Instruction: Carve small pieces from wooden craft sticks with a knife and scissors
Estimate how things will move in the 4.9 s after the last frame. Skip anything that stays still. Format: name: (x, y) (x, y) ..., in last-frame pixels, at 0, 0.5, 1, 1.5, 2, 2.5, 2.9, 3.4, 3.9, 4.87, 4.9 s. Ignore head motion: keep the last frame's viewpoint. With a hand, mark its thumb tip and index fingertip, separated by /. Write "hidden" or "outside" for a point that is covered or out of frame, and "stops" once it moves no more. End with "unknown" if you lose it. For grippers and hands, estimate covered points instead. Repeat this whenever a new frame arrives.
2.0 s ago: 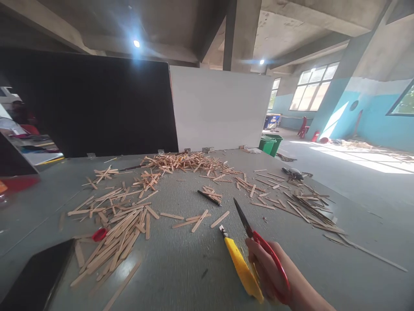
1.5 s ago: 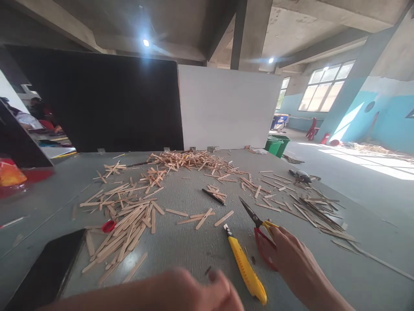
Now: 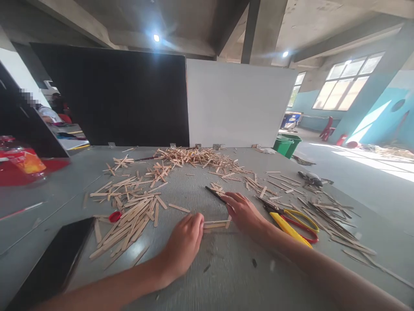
black pen: (217, 194) (221, 199) (223, 204) (234, 227) (236, 223) (238, 222) (244, 217) (241, 220) (242, 217) stops
wooden craft stick: (217, 222) (216, 226) (225, 234) (221, 226) (221, 226) (221, 225) (221, 225) (215, 230) stops
wooden craft stick: (214, 226) (207, 233) hidden hidden hidden hidden hidden hidden (196, 232) stops
left hand: (208, 231)/(206, 224) (202, 228)/(210, 234) (210, 238)/(220, 241) (209, 237)/(219, 238) (208, 234)/(217, 240) (208, 236)/(217, 241) (208, 235)/(216, 237) (210, 241)/(216, 246) (207, 247)/(217, 242) stops
right hand: (229, 205)/(220, 199) (236, 212)/(230, 209) (243, 214)/(238, 212) (242, 214)/(234, 207) (238, 212)/(234, 210) (236, 211)/(232, 212) (227, 210)/(230, 217) (215, 226)/(228, 233) (219, 222)/(229, 231) stops

